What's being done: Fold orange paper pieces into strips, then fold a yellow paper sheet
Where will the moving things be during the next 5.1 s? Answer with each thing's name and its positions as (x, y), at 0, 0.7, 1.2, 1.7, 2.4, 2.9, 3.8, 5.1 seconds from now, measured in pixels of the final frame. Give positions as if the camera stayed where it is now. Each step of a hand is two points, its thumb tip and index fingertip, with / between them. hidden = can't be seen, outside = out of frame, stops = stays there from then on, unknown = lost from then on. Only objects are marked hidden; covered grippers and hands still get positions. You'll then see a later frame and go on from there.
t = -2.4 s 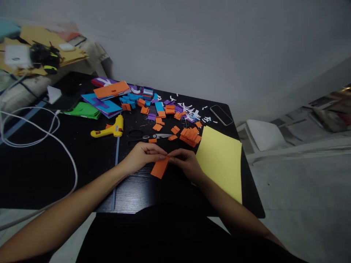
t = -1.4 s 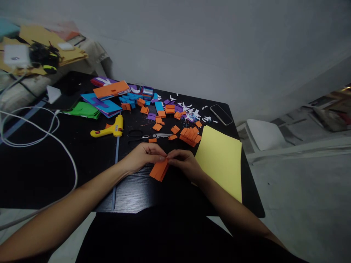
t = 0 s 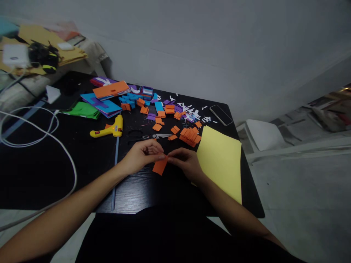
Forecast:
long folded orange paper strip: (160, 165) (164, 161) (164, 161) (164, 159) (165, 159) (165, 160) (162, 157) (160, 159)
left hand: (166, 157)/(162, 152) (166, 156)/(167, 154) (166, 156)/(165, 155) (165, 153)/(165, 152) (165, 152)/(165, 150) (164, 153)/(165, 148) (164, 153)/(165, 149) (168, 159)/(166, 161)
right hand: (167, 160)/(168, 156) (169, 156)/(169, 154) (169, 156)/(170, 154) (170, 155)/(171, 152) (171, 154)/(172, 152) (170, 154)/(171, 149) (168, 158)/(168, 152) (167, 162)/(166, 154)

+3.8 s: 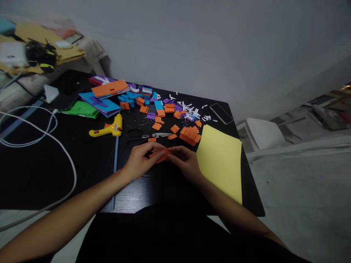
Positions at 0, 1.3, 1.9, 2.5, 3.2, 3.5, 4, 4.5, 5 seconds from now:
left hand: (164, 152)/(165, 149) (168, 159)/(165, 160) (168, 161)/(165, 163) (167, 161)/(164, 164) (167, 157)/(164, 161) (166, 154)/(164, 156) (165, 155)/(166, 152) (166, 155)/(164, 152) (166, 156)/(165, 148)

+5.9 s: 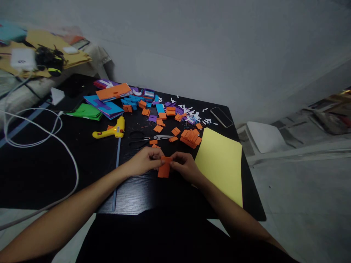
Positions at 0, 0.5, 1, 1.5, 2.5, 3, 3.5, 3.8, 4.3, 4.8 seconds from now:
long folded orange paper strip: (165, 167) (165, 169) (167, 167) (165, 169) (165, 164) (167, 160) (167, 162) (169, 160) (166, 159) (164, 154)
left hand: (166, 163)/(163, 165) (166, 165)/(163, 167) (166, 164)/(163, 164) (167, 166)/(163, 167) (166, 159)/(159, 162) (167, 156)/(162, 159) (165, 156)/(165, 158) (163, 157)/(166, 154) (166, 166)/(168, 156) (159, 151)/(162, 149)
right hand: (168, 164)/(169, 164) (166, 166)/(167, 166) (168, 164)/(169, 164) (166, 166)/(167, 166) (167, 160)/(169, 163) (168, 162)/(167, 150) (168, 158)/(169, 152) (171, 156)/(169, 148) (170, 156)/(168, 150) (165, 165)/(166, 148)

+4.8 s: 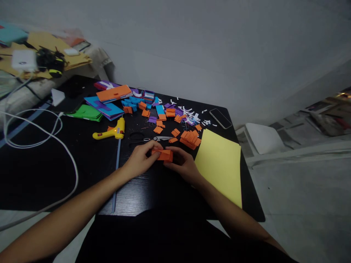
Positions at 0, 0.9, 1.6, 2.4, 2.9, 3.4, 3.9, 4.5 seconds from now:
left hand: (159, 152)/(162, 150) (152, 143)/(154, 141) (155, 145)/(156, 142) (156, 151)/(161, 145) (163, 154)/(165, 147) (163, 154)/(164, 149) (163, 158)/(167, 152) (163, 156)/(167, 151)
right hand: (165, 166)/(166, 149) (169, 159)/(172, 148) (172, 156)/(175, 144) (173, 154)/(177, 143) (168, 160)/(171, 146) (167, 162)/(172, 142) (170, 157)/(171, 149) (172, 154)/(172, 148)

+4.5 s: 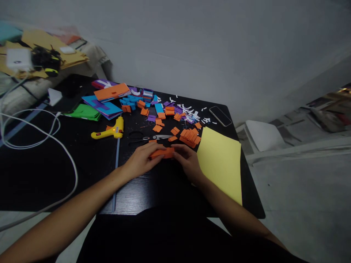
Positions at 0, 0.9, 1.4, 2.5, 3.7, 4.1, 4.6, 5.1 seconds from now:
long folded orange paper strip: (163, 153) (162, 152) (163, 152) (167, 160) (162, 168) (165, 169) (167, 159) (164, 157)
left hand: (162, 155)/(166, 150) (163, 154)/(165, 150) (162, 154)/(164, 149) (161, 153)/(165, 151) (163, 159)/(161, 162) (159, 160)/(157, 163) (162, 161)/(166, 156) (165, 158)/(165, 154)
right hand: (172, 153)/(171, 146) (172, 150)/(175, 148) (173, 151)/(171, 149) (171, 157)/(169, 156) (169, 159)/(169, 160) (167, 162)/(168, 163) (168, 156)/(164, 158) (171, 159)/(167, 155)

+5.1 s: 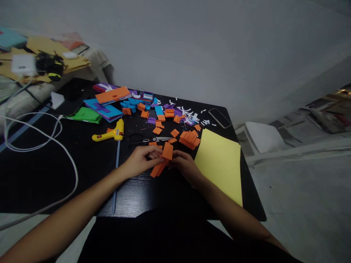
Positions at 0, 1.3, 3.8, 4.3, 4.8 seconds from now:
long folded orange paper strip: (163, 159) (165, 160) (161, 167) (162, 168) (162, 165)

